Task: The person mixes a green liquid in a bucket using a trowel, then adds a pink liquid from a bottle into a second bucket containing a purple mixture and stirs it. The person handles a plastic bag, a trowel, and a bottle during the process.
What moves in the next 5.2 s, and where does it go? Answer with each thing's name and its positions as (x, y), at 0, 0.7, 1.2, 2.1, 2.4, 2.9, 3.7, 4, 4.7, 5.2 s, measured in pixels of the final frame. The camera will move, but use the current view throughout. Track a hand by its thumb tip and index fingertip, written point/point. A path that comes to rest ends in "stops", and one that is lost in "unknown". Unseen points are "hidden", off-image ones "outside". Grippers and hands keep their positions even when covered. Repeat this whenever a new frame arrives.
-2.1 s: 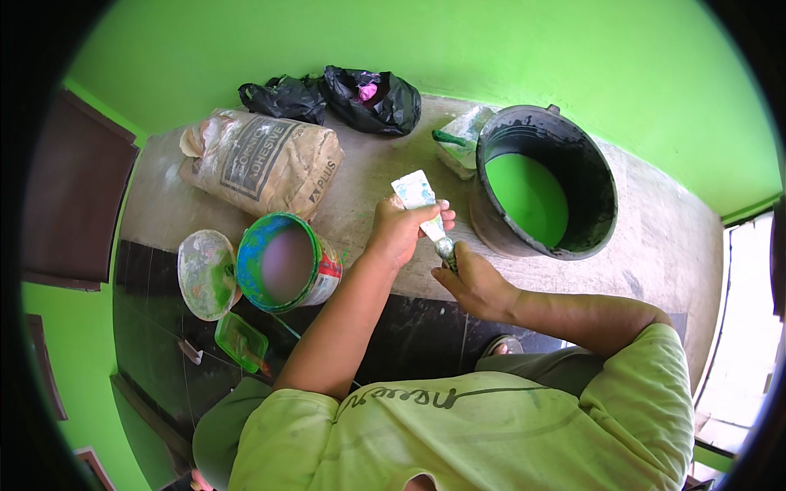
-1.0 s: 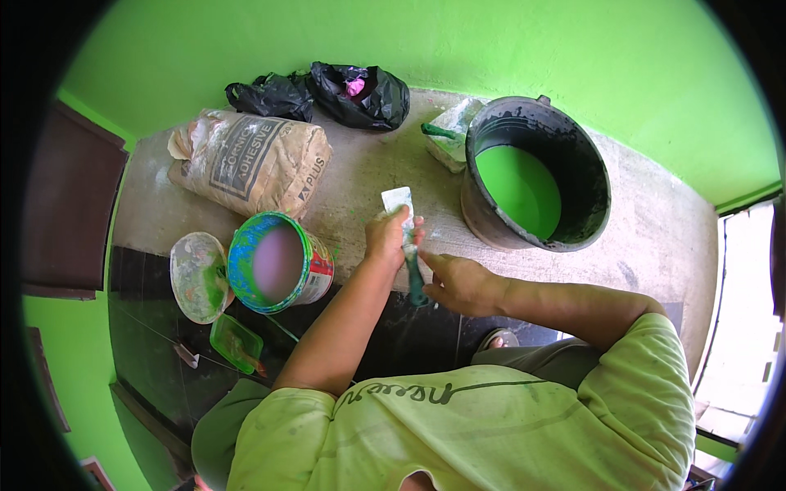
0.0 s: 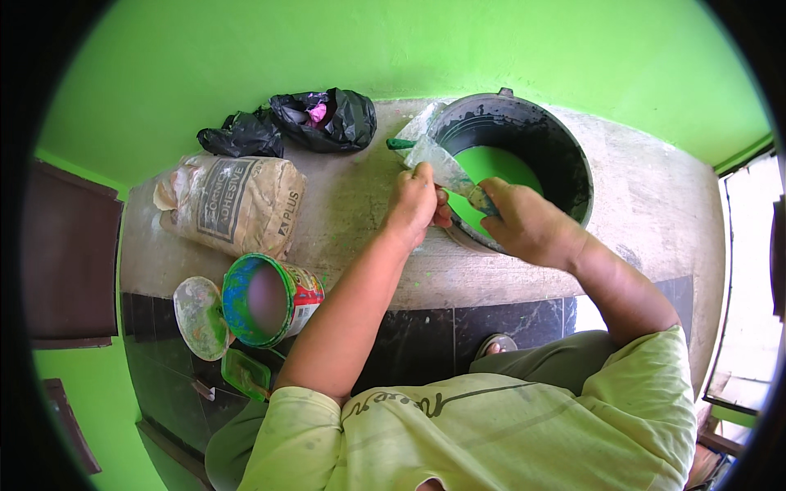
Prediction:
metal trowel with teal handle: (464, 187) (492, 196) (509, 178) (494, 189) (480, 185) (495, 166) (508, 168) (508, 164) (516, 170) (492, 185)
left hand: (430, 165)/(448, 184) (474, 189)/(472, 186) (500, 192)/(488, 183) (490, 166)/(476, 176) (490, 178)/(494, 184) (489, 152)/(488, 156) (480, 148)/(483, 161) (479, 145)/(486, 166) (476, 166)/(473, 171) (481, 171)/(475, 182)
right hand: (486, 217)/(488, 197) (506, 196)/(514, 202) (541, 175)/(535, 172) (516, 196)/(514, 196) (504, 196)/(506, 196) (518, 184)/(518, 182) (519, 176)/(525, 191) (519, 173)/(528, 185) (536, 178)/(539, 179) (506, 193)/(507, 189)

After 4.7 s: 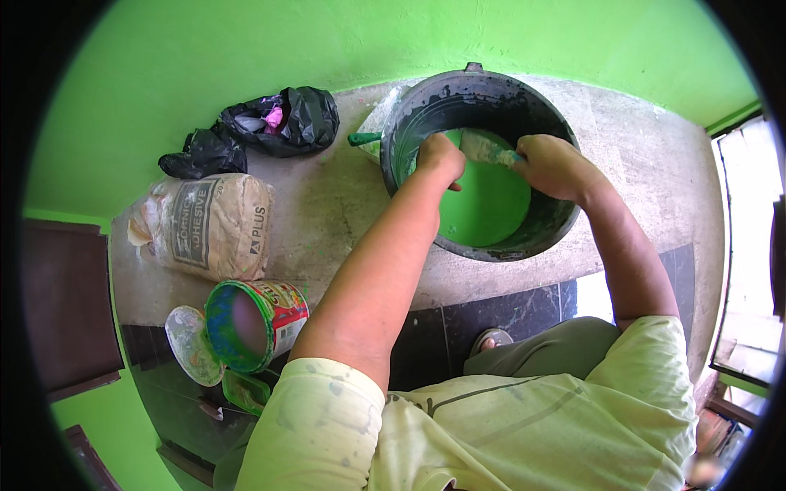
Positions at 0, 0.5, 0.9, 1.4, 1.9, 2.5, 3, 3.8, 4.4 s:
metal trowel with teal handle: (497, 155) (473, 171) (464, 159) (474, 159) (491, 179) (500, 158) (474, 167) (510, 165) (546, 165)
left hand: (452, 153)/(451, 158) (460, 156)/(455, 168) (447, 143)/(447, 146) (430, 143)/(432, 150) (498, 172)/(487, 184) (466, 166)/(458, 164) (463, 184)/(458, 177) (455, 182)/(452, 175) (511, 179)/(504, 183)
right hand: (522, 162)/(525, 163) (489, 181)/(490, 176) (496, 188)/(489, 173) (502, 176)/(500, 169) (512, 173)/(515, 175) (520, 152)/(524, 152) (490, 167)/(488, 164) (499, 180)/(504, 180) (574, 151)/(578, 159)

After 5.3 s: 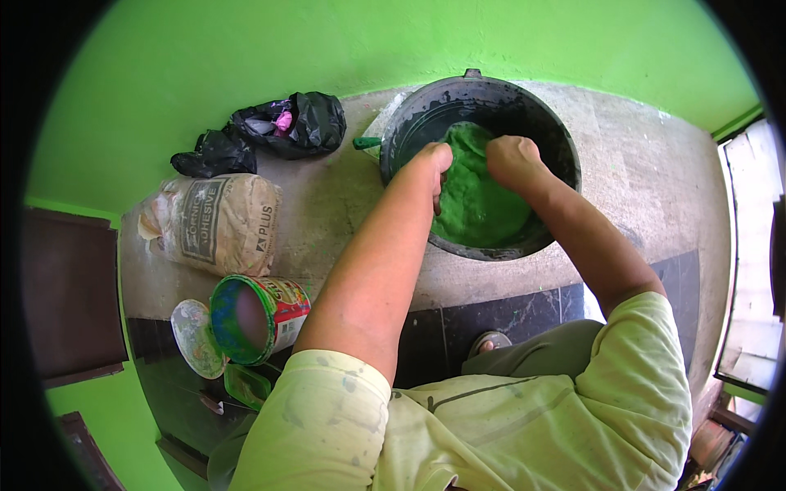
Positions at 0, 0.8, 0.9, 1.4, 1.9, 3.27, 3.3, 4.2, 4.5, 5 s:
metal trowel with teal handle: hidden (454, 167) (461, 171) (473, 180) (484, 188) (436, 114) (403, 132) (266, 303) (262, 322) (259, 297)
left hand: (446, 152)/(439, 175) (445, 155)/(453, 164) (444, 154)/(452, 164) (447, 137)/(446, 156) (454, 189)/(446, 181) (279, 375)/(310, 325) (269, 383)/(295, 336) (282, 371)/(300, 360) (277, 370)/(296, 356) (276, 368)/(296, 356)
right hand: (496, 167)/(497, 163) (479, 194)/(478, 192) (491, 189)/(489, 188) (498, 186)/(500, 184) (509, 190)/(512, 190) (543, 107)/(506, 87) (496, 116)/(465, 96) (266, 304)/(272, 300) (261, 325)/(264, 317) (260, 293)/(261, 287)

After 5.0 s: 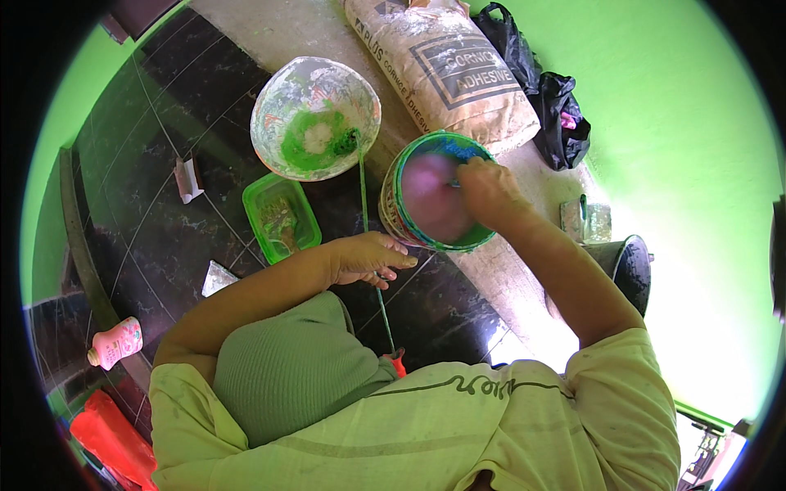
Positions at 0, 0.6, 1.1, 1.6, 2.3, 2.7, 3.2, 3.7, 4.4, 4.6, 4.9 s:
metal trowel with teal handle: (454, 185) (429, 195) (461, 213) (448, 180) (443, 177) (451, 219) (441, 203) (431, 187) (430, 194) (449, 175) (457, 217)
left hand: (416, 260)/(406, 258) (413, 256)/(404, 257) (411, 249)/(404, 252) stops
right hand: (467, 187)/(466, 182) (443, 198)/(443, 191) (466, 215)/(472, 214) (459, 184)/(462, 185) (457, 181)/(460, 182) (453, 216)/(465, 212) (465, 198)/(470, 200) (444, 188)/(450, 187) (439, 198)/(447, 193) (461, 186)/(463, 187) (461, 218)/(470, 217)

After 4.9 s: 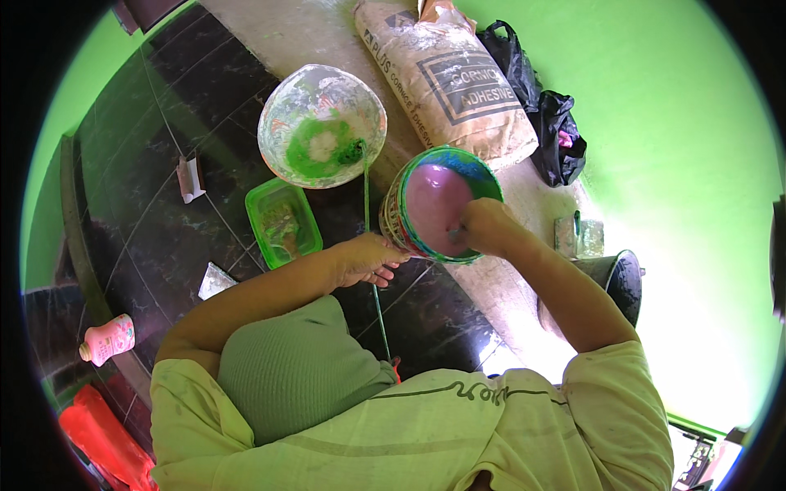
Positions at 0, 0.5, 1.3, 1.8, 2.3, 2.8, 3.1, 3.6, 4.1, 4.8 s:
metal trowel with teal handle: (456, 230) hidden hidden (437, 192) (431, 224) (437, 212) (441, 206) (460, 218) hidden hidden
long paint roller with orange handle: (367, 227) (367, 227) (367, 227) (367, 227) (367, 227) (367, 227) (367, 227) (362, 248) (351, 247) (355, 253)
left hand: (412, 255)/(404, 258) (408, 254)/(399, 259) (403, 256)/(395, 261) (406, 258)/(397, 263) (409, 259)/(401, 263) (406, 258)/(399, 263) (372, 248)/(351, 234) (372, 233)/(373, 226) (360, 275)/(366, 273) (372, 305)/(376, 301)
right hand: (460, 231)/(469, 230) (465, 202)/(466, 204) (467, 214)/(472, 214) (450, 197)/(453, 197) (437, 224)/(449, 221) (455, 231)/(465, 228) (447, 213)/(459, 207) (465, 220)/(476, 214) (437, 205)/(433, 190) (358, 106)/(338, 109)

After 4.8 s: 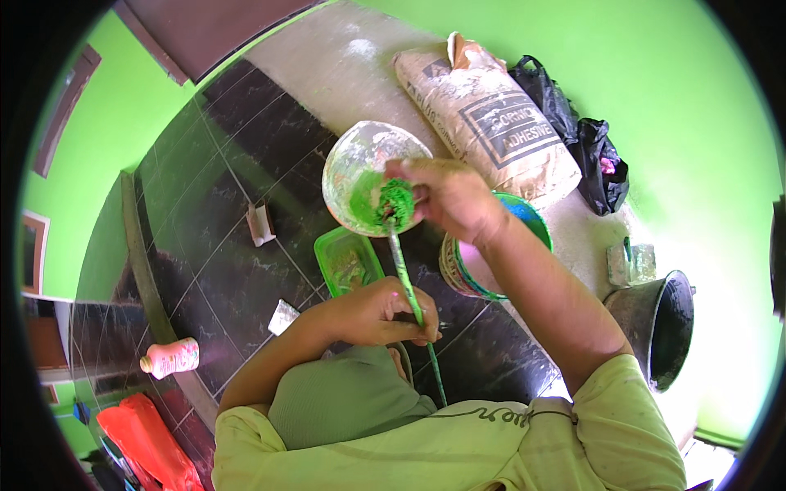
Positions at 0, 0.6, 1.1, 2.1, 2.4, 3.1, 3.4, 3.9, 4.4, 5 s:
metal trowel with teal handle: hidden (523, 263) (523, 263) (523, 263) (523, 263) (505, 255) (496, 224) (495, 276) (487, 265) (478, 252)
long paint roller with orange handle: (411, 295) (414, 280) (411, 310) (399, 298) (400, 298) (433, 309) stops
green plastic tray with paintbrush: (349, 261) (349, 261) (349, 261) (332, 263) (332, 262) (339, 260) stops
left hand: (428, 339)/(432, 336) (407, 288)/(413, 269) (341, 297)/(331, 303) (304, 279)/(303, 274) (304, 275)/(299, 272) (421, 258)/(414, 248) (404, 258)/(399, 248) (406, 262)/(401, 255) (402, 266)/(398, 260) (395, 266)/(392, 260)
right hand: (407, 167)/(391, 169) (441, 332)/(440, 330) (457, 342)/(472, 359) (434, 315)/(451, 323) (438, 326)/(444, 307) (516, 258)/(519, 256) (511, 234)/(512, 234) (500, 274)/(506, 272) (513, 236)/(514, 236) (488, 255)/(489, 252)

